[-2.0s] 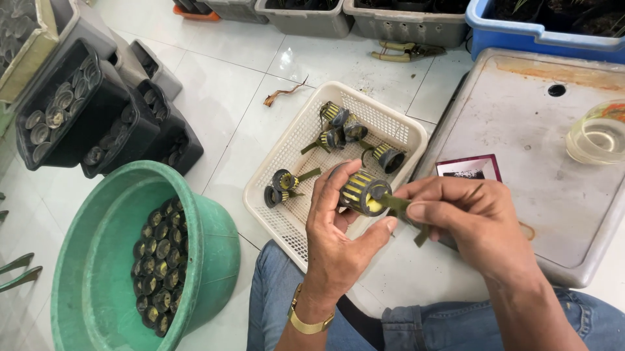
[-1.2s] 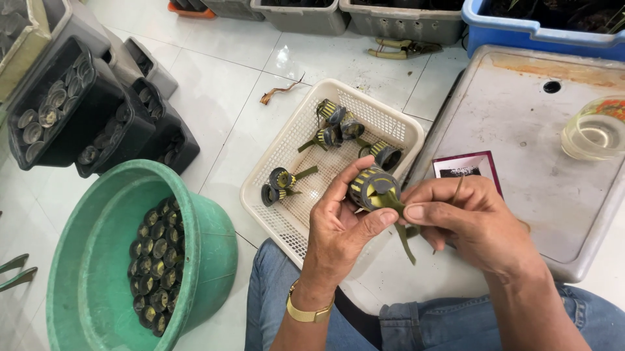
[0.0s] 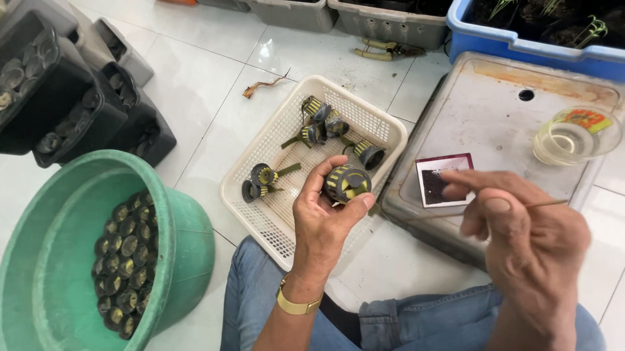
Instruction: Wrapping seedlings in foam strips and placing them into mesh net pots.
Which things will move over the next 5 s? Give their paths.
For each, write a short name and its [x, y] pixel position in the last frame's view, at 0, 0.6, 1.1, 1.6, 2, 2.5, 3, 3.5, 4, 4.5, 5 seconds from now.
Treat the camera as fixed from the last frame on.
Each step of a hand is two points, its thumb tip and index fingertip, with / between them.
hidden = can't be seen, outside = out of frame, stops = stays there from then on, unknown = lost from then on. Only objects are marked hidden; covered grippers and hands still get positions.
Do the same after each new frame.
black mesh net pot with yellow foam and green wick: [348, 183] [357, 186] [359, 188] [359, 187] [350, 173] [361, 177] [347, 165] [351, 163] [352, 166] [378, 190] [368, 201]
thin wooden stick: [522, 207] [462, 213] [456, 191] [461, 218] [497, 220] [443, 195] [412, 181] [403, 193] [381, 192] hidden hidden
left hand: [370, 197]/[349, 158] [376, 204]/[355, 160] [376, 206]/[359, 163] [374, 205]/[361, 164] [354, 191]/[351, 155] [356, 178]/[353, 156] [350, 166]/[337, 146] [354, 172]/[339, 142] [364, 185]/[342, 143] [384, 214]/[376, 168] [382, 223]/[359, 170]
right hand: [496, 200]/[467, 216] [447, 203]/[434, 188] [454, 183]/[435, 191] [425, 202]/[415, 198] [470, 198]/[446, 196] [389, 209]/[395, 164] [384, 204]/[378, 202] [377, 200]/[375, 193] [373, 207]/[365, 205] [394, 201]/[389, 178] [454, 180]/[428, 170]

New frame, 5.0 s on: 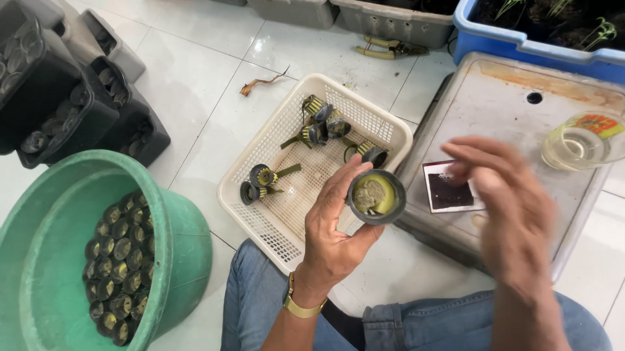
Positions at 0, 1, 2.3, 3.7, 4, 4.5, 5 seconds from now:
black mesh net pot with yellow foam and green wick: [376, 196] [369, 201] [378, 208] [383, 214] [384, 215] [382, 216] [391, 221]
thin wooden stick: hidden [425, 213] [438, 215] [437, 217] [436, 219] [436, 225] [442, 219]
left hand: [389, 219]/[367, 163] [371, 218]/[357, 179] [375, 227]/[378, 189] [381, 236]/[383, 199] [381, 237]/[384, 201] [382, 238]/[383, 202] [387, 243]/[390, 206]
right hand: [469, 176]/[439, 164] [384, 208]/[384, 192] [399, 210]/[399, 196] [396, 212]/[394, 202] [395, 210]/[394, 199] [393, 213]/[392, 202] [401, 216]/[398, 200]

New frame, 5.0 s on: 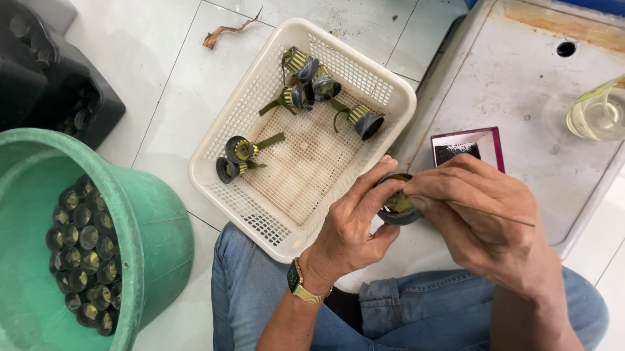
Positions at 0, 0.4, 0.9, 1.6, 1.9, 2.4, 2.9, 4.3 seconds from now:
black mesh net pot with yellow foam and green wick: [398, 199] [395, 196] [395, 193] [404, 191] [390, 195] [386, 200] [395, 192] [443, 249]
thin wooden stick: [469, 208] [464, 216] [491, 208] [487, 199] outside outside outside [519, 167]
left hand: [393, 222]/[399, 183] [394, 219]/[401, 179] [393, 213]/[393, 178] [394, 216]/[398, 183] [390, 220]/[390, 189] [388, 220]/[373, 173] [400, 215]/[383, 160] [418, 266]/[451, 217]
right hand: [416, 202]/[414, 184] [413, 210]/[410, 189] [426, 202]/[423, 182] [438, 190]/[438, 175] outside outside outside [512, 173]/[509, 166]

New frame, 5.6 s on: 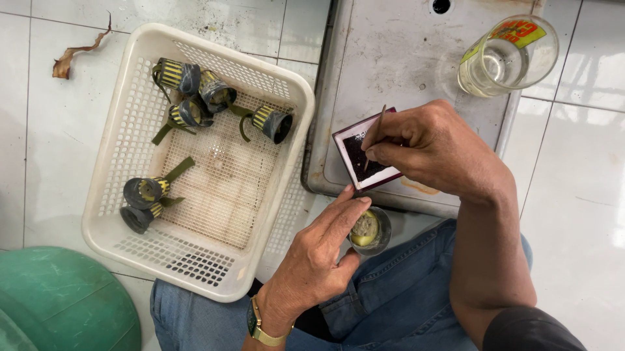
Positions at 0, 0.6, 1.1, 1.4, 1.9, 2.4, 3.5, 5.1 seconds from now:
black mesh net pot with yellow foam and green wick: [367, 230] [361, 228] hidden hidden hidden hidden hidden outside
thin wooden stick: [375, 138] [390, 127] [439, 110] [441, 219] [434, 232] [403, 263] [443, 264] [418, 115]
left hand: [354, 250]/[367, 198] [345, 248]/[358, 196] [335, 210]/[288, 151] [305, 235]/[244, 202] [311, 238]/[251, 215] [310, 227]/[261, 202] [317, 226]/[286, 213] [194, 216]/[144, 205]
right hand: [372, 151]/[368, 147] [387, 142]/[382, 142] [468, 94]/[453, 93] [455, 210]/[443, 198] [409, 215]/[403, 205] [369, 244]/[360, 237] [403, 257]/[408, 243] [446, 135]/[438, 124]

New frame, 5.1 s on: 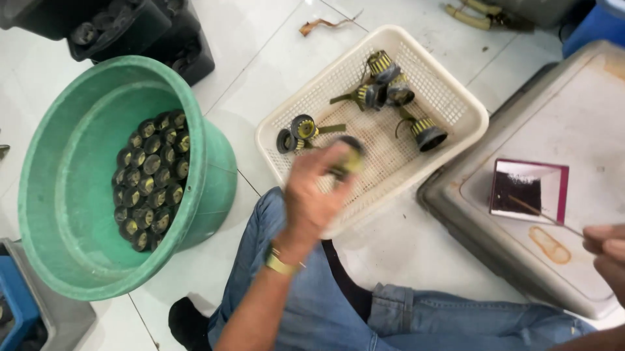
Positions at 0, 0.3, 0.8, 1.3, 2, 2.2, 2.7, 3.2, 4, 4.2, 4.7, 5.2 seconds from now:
black mesh net pot with yellow foam and green wick: [344, 158] [297, 166] [315, 159] [294, 164] [307, 163] stops
black mesh net pot with yellow foam and green wick: [371, 96] [371, 96] [371, 96] [371, 96] [371, 96] [371, 96] [383, 96] [525, 156] [473, 164] [465, 161] [490, 156] [595, 198]
thin wooden stick: [571, 230] [545, 222] [552, 212] [548, 220] [573, 233] [590, 241] outside [607, 238] [576, 213] [581, 223] [591, 253] [611, 295]
left hand: [356, 179]/[342, 148] [309, 174]/[289, 146] [326, 164]/[305, 150] [311, 168]/[286, 159] [329, 156]/[319, 145] [354, 132]/[371, 110] [359, 113]/[361, 87] [443, 199]/[429, 149] [416, 165]/[411, 130] [401, 157]/[421, 162] [432, 180]/[407, 142] [464, 224]/[460, 172]
right hand: [598, 265]/[592, 251] [560, 246]/[562, 231] [580, 239]/[564, 240] [566, 246]/[567, 242] [585, 246]/[593, 249] [584, 253]/[596, 239] [613, 251]/outside [553, 207]/[553, 194] [616, 229]/[600, 217] [570, 218]/[563, 202] [540, 225]/[537, 207] [537, 279]/[538, 246]

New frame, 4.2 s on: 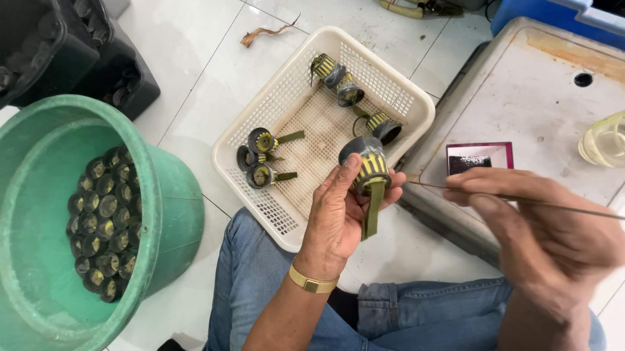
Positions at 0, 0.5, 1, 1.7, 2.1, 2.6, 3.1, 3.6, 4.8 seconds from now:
black mesh net pot with yellow foam and green wick: [365, 164] [364, 160] [436, 195] [433, 194] [435, 195] [434, 194] [435, 196] [438, 197] [467, 198]
thin wooden stick: [513, 199] [523, 226] [541, 265] [530, 260] [532, 256] [532, 249] [521, 241] [516, 250] [586, 212]
left hand: [351, 157]/[373, 158] [380, 176]/[353, 143] [418, 214]/[397, 167] [424, 219]/[417, 181] [427, 221]/[422, 184] [427, 218]/[423, 182] [429, 223]/[426, 186] [431, 225]/[426, 188] [425, 237]/[421, 207]
right hand: [504, 195]/[494, 181] [478, 206]/[471, 190] [478, 260]/[473, 228] [446, 224]/[457, 208] [455, 215]/[465, 201] [454, 215]/[466, 203] [444, 210]/[457, 201] [452, 218]/[458, 209] [517, 213]/[511, 198]

